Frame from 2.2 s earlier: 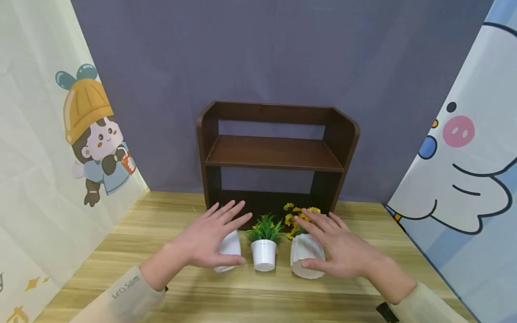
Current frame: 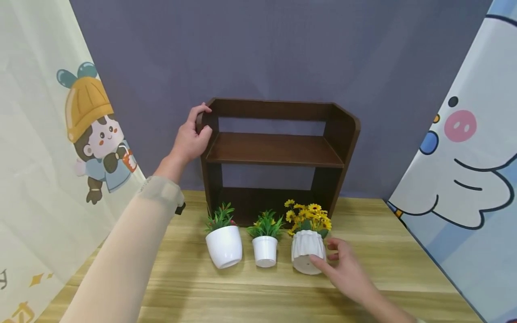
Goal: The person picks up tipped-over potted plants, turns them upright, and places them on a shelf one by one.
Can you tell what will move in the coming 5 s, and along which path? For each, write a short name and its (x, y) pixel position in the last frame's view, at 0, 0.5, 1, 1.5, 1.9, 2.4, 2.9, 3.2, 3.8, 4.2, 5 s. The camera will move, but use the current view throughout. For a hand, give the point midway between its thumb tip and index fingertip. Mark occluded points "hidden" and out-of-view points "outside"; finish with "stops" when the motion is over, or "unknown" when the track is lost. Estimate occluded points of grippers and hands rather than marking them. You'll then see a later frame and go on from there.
yellow daisies in ribbed white pot: (308, 240) (308, 240) (309, 240) (309, 241) (310, 239) (311, 239) (314, 241) (315, 239) (316, 233) stops
right hand: (322, 250) (319, 248) (315, 247) (311, 251) (314, 250) (319, 254) (322, 261) (324, 260) (324, 253) (322, 249) (321, 248)

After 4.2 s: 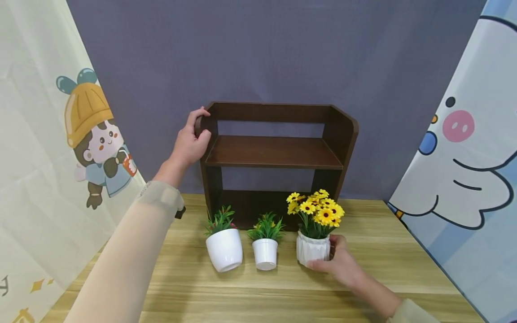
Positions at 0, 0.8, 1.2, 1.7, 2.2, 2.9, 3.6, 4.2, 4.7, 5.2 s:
yellow daisies in ribbed white pot: (314, 232) (313, 232) (313, 233) (314, 236) (314, 237) (314, 237) (314, 238) (314, 229) (315, 216) (316, 210)
right hand: (322, 251) (321, 250) (316, 250) (313, 253) (316, 253) (320, 249) (315, 249) (315, 244) (316, 233) (317, 227)

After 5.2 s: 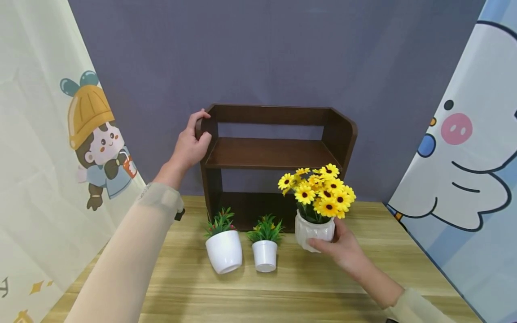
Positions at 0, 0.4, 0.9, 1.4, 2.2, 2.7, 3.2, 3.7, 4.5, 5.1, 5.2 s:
yellow daisies in ribbed white pot: (316, 212) (314, 207) (314, 185) (315, 157) (319, 137) (319, 135) (319, 133) stops
right hand: (317, 229) (316, 224) (315, 203) (316, 173) (318, 152) (318, 150) (320, 151) (322, 156) (322, 152) stops

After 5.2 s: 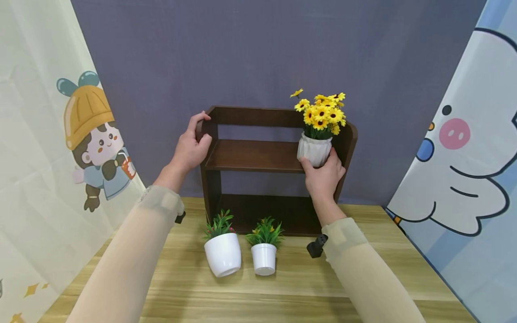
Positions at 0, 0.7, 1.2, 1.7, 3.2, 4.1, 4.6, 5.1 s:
right hand: (321, 152) (328, 169) (317, 211) (299, 248) (269, 259) (271, 261) (273, 263) (274, 267)

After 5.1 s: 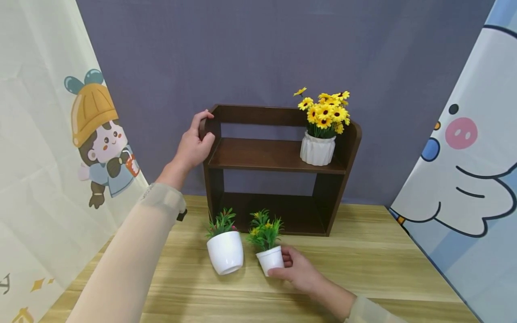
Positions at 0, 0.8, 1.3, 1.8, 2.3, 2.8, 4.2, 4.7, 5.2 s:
leafy yellow-flowered plant in small white pot: (268, 246) (272, 242) (272, 240) (274, 241) (273, 244) (272, 244) (272, 244) (274, 239) (278, 220)
right hand: (276, 266) (279, 264) (278, 261) (277, 261) (275, 262) (277, 259) (276, 260) (278, 255) (282, 239)

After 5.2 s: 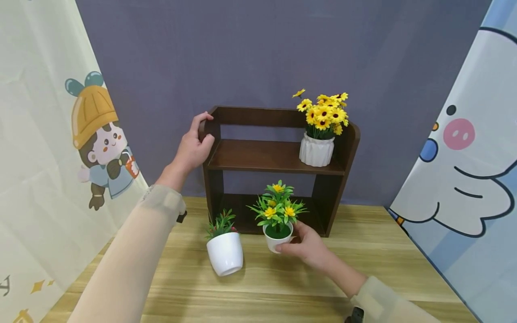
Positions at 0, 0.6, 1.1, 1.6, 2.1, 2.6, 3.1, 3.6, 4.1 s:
leafy yellow-flowered plant in small white pot: (278, 221) (281, 191) (280, 168) (280, 149) (281, 141) (279, 137) (281, 135) stops
right hand: (281, 240) (283, 210) (284, 186) (282, 167) (283, 158) (280, 154) stops

